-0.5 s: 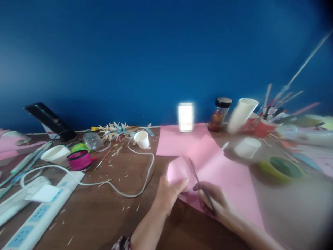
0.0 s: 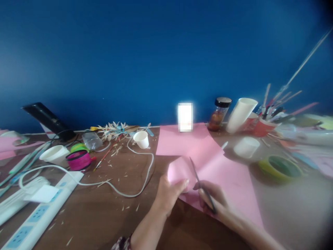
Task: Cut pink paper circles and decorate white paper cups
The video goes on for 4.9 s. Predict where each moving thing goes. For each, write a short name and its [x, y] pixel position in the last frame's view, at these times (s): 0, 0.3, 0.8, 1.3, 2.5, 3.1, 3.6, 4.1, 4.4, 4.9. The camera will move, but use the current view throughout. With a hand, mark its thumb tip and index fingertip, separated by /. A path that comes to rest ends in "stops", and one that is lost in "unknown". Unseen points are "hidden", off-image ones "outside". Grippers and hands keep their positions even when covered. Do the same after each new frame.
dark-handled scissors: [200, 183] [200, 184] [200, 183] [200, 183] [200, 184] [201, 181] [199, 173] [199, 169] stops
pink paper circle: [181, 173] [181, 173] [182, 174] [182, 174] [181, 174] [183, 175] [183, 164] [181, 158] stops
left hand: [191, 178]/[187, 176] [190, 179]/[187, 176] [190, 179]/[186, 174] [191, 180]/[186, 173] [190, 181]/[186, 172] [179, 170]/[183, 165] [198, 168]/[195, 170] [192, 159]/[184, 156] [192, 159]/[184, 157] [194, 160]/[184, 156]
right hand: [199, 187]/[195, 193] [198, 188]/[195, 193] [199, 187]/[197, 195] [199, 188]/[197, 195] [199, 189]/[197, 194] [200, 185]/[198, 193] [194, 176]/[194, 184] unknown

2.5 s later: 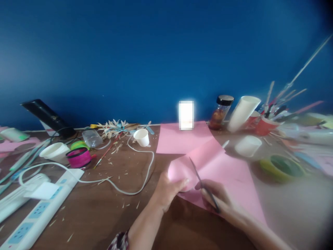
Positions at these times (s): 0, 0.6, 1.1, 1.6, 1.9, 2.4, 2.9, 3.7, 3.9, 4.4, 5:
dark-handled scissors: [201, 182] [201, 180] [200, 171] [200, 168] [200, 165] [200, 165] stops
large pink paper sheet: [228, 185] [229, 185] [231, 186] [230, 179] [229, 178] [228, 180] stops
pink paper circle: [182, 172] [184, 173] [184, 162] [182, 156] [183, 156] stops
left hand: [191, 179]/[187, 170] [180, 168]/[184, 164] [199, 167]/[196, 168] [193, 157]/[185, 154] [193, 157]/[185, 155] [195, 159]/[185, 154] [195, 159]/[186, 155] stops
right hand: [199, 187]/[197, 192] [201, 184]/[198, 191] [195, 175]/[195, 182] unknown

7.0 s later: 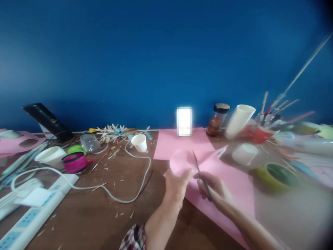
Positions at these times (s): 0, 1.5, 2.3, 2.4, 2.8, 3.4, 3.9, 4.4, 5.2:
right hand: [197, 179]/[194, 179] [197, 178]/[196, 179] [198, 179]/[195, 179] [198, 178]/[195, 179] [198, 178]/[196, 178] [199, 178]/[197, 179] [199, 179]/[198, 181] [199, 178]/[200, 184] [200, 177]/[198, 179]

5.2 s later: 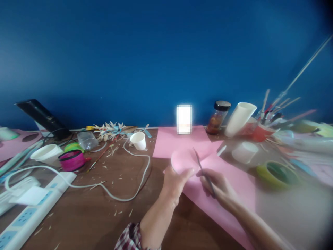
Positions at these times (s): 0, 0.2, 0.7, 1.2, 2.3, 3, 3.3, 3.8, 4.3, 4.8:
dark-handled scissors: [202, 170] [202, 170] [202, 170] [202, 170] [203, 170] [208, 166] [208, 152] [201, 157] [201, 159] [196, 160]
pink paper circle: [184, 161] [184, 161] [184, 161] [184, 161] [182, 160] [181, 158] [191, 159] [188, 162] [185, 167] [175, 158]
left hand: [195, 168]/[188, 164] [195, 167]/[188, 165] [195, 167]/[189, 166] [195, 167]/[189, 166] [192, 167]/[186, 163] [189, 168]/[186, 165] [189, 163]/[186, 163] [193, 163]/[189, 160] unknown
right hand: [200, 175]/[198, 178] [200, 175]/[198, 178] [200, 175]/[199, 179] [200, 176]/[199, 180] [199, 173]/[200, 181] [202, 173]/[201, 162] [197, 161]/[200, 148] [193, 163]/[195, 149] [194, 164]/[196, 152] [193, 164]/[191, 158]

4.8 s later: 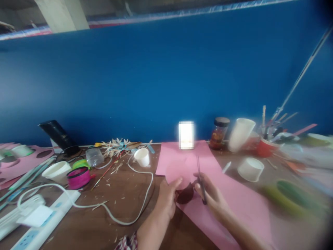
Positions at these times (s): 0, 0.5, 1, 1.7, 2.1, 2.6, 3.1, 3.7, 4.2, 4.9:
dark-handled scissors: [200, 178] [196, 179] [214, 171] [195, 182] [194, 183] [194, 184] stops
pink paper circle: [178, 176] [176, 175] [166, 168] [174, 176] [177, 177] stops
left hand: [184, 176]/[182, 171] [180, 175]/[178, 171] [171, 167]/[168, 165] [178, 173]/[177, 171] [180, 175]/[177, 173] stops
right hand: [197, 183]/[194, 176] [194, 184]/[191, 179] [210, 175]/[205, 170] [193, 186]/[189, 183] [194, 186]/[190, 187] [193, 188]/[195, 198] [192, 188]/[192, 195] [192, 189]/[186, 188] [191, 189]/[185, 190] [191, 189]/[185, 191]

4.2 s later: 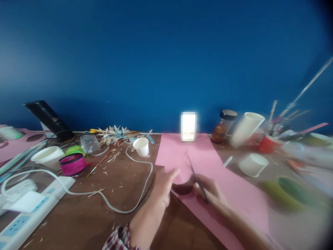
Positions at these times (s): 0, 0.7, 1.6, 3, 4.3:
right hand: [195, 182]/[186, 183] [194, 182]/[186, 183] [193, 182]/[186, 183] [193, 183]/[189, 183] [193, 184]/[193, 187]

